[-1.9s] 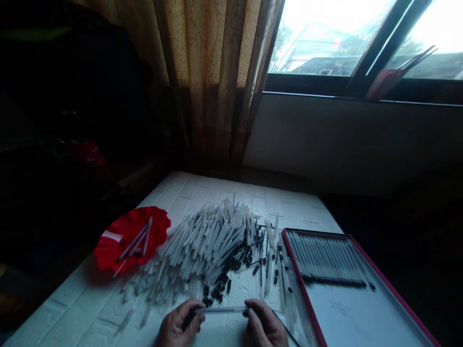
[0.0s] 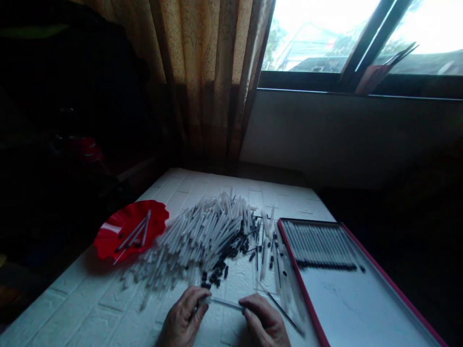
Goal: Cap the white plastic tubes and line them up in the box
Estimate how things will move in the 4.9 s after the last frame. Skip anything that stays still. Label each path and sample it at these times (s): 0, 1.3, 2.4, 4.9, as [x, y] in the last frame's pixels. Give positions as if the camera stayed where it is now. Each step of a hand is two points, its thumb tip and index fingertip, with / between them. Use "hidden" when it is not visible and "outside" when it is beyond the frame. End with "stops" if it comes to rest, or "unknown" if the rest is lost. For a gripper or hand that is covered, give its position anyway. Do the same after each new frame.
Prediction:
white plastic tube with black cap: [226, 304] [222, 302] [227, 322] [302, 242]
left hand: [206, 305]/[211, 294] [196, 285]/[199, 285] [216, 321]/[213, 335] unknown
right hand: [249, 311]/[239, 306] [246, 310]/[236, 305] [250, 332]/[239, 325] [304, 241]/[299, 236]

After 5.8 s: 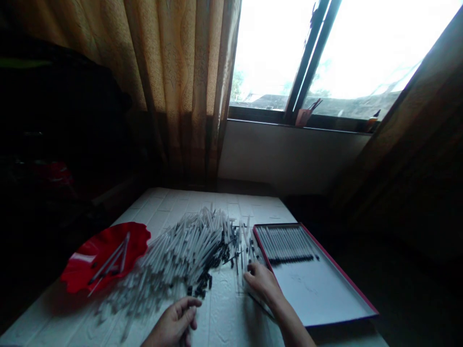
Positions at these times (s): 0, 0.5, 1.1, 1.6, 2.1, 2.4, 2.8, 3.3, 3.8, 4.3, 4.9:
white plastic tube: [250, 269] [247, 287] [262, 288] [252, 286] [252, 288] [253, 291] [235, 301] [241, 300] [243, 298] [208, 315] [210, 327]
thin dark pen refill: hidden [231, 277] [227, 281] [217, 301] [218, 305] [218, 307] [222, 308] hidden hidden hidden hidden
left hand: [203, 307]/[200, 307] [208, 301]/[213, 297] [208, 287]/[214, 285] [192, 310]/[203, 306] [193, 317]/[202, 316] [193, 323]/[206, 316] [203, 322]/[216, 295] [210, 279]/[215, 280] [214, 280]/[218, 280] [202, 338]/[204, 331] [203, 328]/[210, 329]
right hand: [247, 274]/[245, 274] [242, 286]/[241, 290] [258, 285]/[256, 286] [246, 286]/[246, 286] [243, 290]/[243, 288] [244, 293]/[243, 291] [228, 305]/[227, 304] [238, 298]/[234, 300] [236, 302]/[234, 301] [211, 338]/outside [210, 321]/[209, 341]

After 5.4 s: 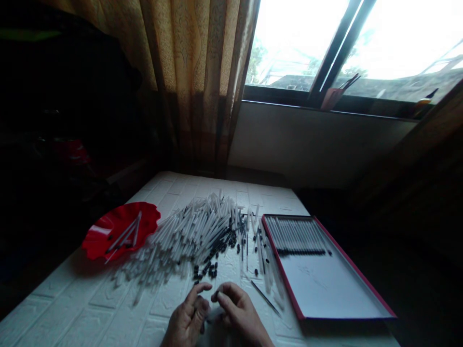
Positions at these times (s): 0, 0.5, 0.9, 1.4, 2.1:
white plastic tube: [207, 304] [210, 312] [212, 314] [213, 315] [215, 312]
small black cap: [214, 298] [223, 308] [223, 311] [220, 314] [223, 310]
left hand: [206, 300]/[211, 290] [209, 312]/[209, 321] [209, 313]/[209, 320] [211, 315]/[210, 322] [214, 311]/[211, 319]
right hand: [217, 294]/[217, 299] [224, 311]/[218, 306] [223, 315]/[217, 311] [222, 315]/[216, 314] [226, 315]/[219, 308]

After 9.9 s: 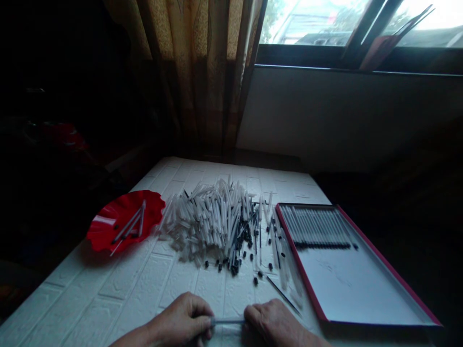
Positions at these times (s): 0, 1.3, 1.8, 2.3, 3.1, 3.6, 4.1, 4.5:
white plastic tube: [228, 321] [319, 233] [305, 225] [306, 227] hidden hidden hidden hidden
white plastic tube: hidden hidden hidden hidden [228, 232] [236, 240] [208, 295] [203, 281]
right hand: [256, 322]/[254, 328] [323, 234]/[317, 233] [306, 225]/[304, 224] [306, 227]/[301, 224] [228, 240]/[233, 240] [250, 258]/[247, 263] [237, 313]/[232, 314] [239, 264]/[231, 263]

